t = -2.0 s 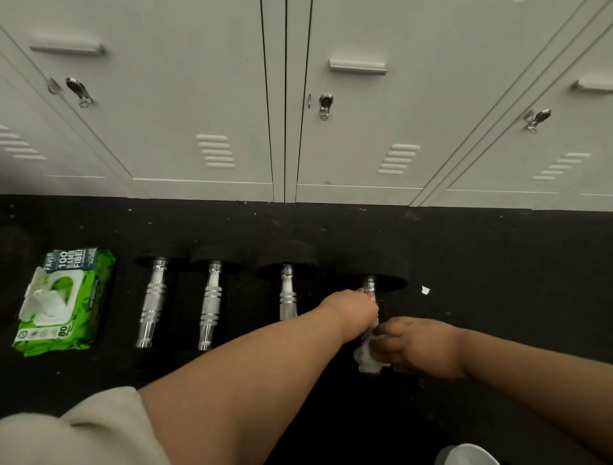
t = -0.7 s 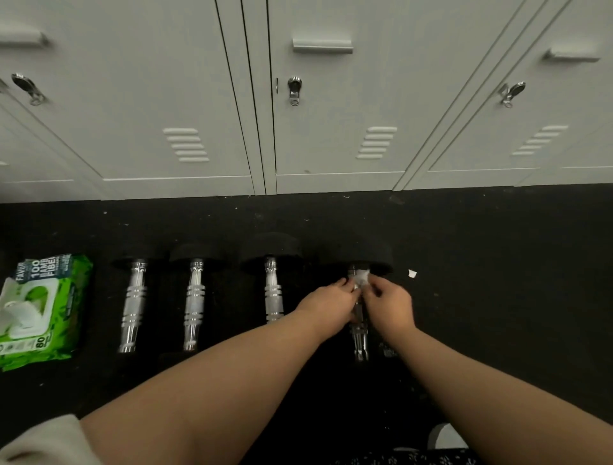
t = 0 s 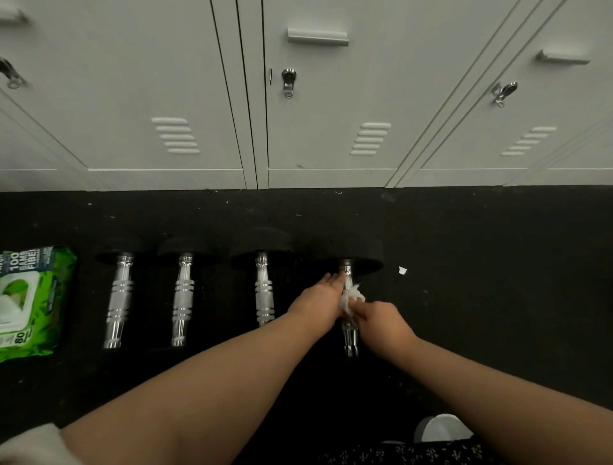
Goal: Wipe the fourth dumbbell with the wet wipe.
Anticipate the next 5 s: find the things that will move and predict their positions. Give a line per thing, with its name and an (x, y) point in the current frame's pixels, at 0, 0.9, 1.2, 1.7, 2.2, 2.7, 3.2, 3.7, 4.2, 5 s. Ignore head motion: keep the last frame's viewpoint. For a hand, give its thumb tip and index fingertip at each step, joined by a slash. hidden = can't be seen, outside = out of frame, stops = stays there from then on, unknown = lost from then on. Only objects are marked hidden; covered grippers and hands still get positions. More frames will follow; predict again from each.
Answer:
white wet wipe: (351, 299) (357, 288) (357, 286) (356, 295) (354, 284) (358, 334) (353, 332) (357, 324) (357, 304) (353, 289)
right hand: (354, 307)/(345, 301) (357, 285)/(351, 290) (356, 283)/(347, 279) (356, 286)/(353, 300) (353, 291)/(350, 303) (365, 318)/(353, 325) (362, 329)/(355, 334) (365, 318)/(354, 319) (357, 296)/(347, 297) (357, 302)/(348, 296)

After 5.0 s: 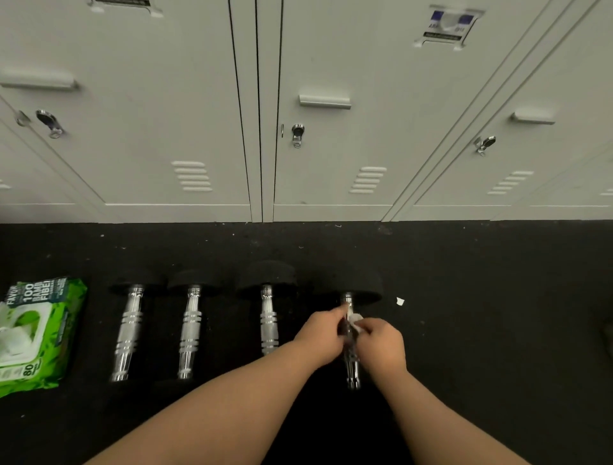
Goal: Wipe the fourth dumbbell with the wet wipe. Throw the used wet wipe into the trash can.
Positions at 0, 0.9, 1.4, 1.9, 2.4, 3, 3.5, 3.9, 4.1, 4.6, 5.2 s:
white wet wipe: (354, 320) (340, 310) (321, 320) (305, 254) (247, 47) hidden hidden hidden hidden hidden hidden
left hand: (349, 337)/(348, 302) (336, 313)/(339, 312) (315, 321)/(325, 322) (307, 258)/(316, 251) (216, 40)/(247, 28) unknown
right hand: (359, 333)/(349, 327) (351, 340)/(348, 318) (360, 337)/(347, 328) (310, 256)/(306, 247) (244, 23)/(261, 37) unknown

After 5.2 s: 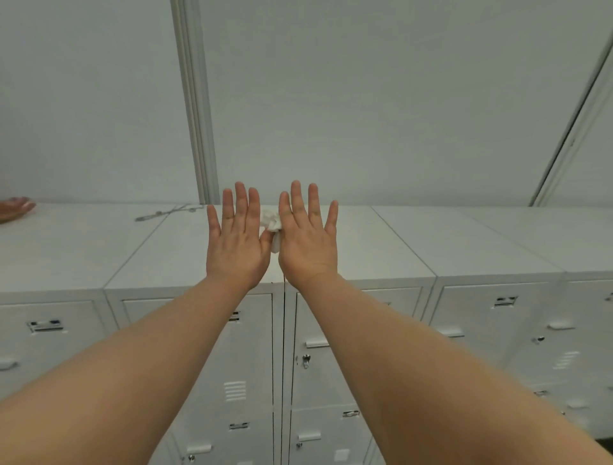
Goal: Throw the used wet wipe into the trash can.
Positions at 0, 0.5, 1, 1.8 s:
white wet wipe: (272, 226) (281, 242) (249, 262) (169, 404)
left hand: (267, 223)/(243, 187) (272, 235)/(252, 199) (239, 257)/(217, 219) (131, 397)/(133, 375)
right hand: (288, 226)/(287, 186) (300, 244)/(295, 204) (265, 262)/(263, 225) (178, 402)/(169, 381)

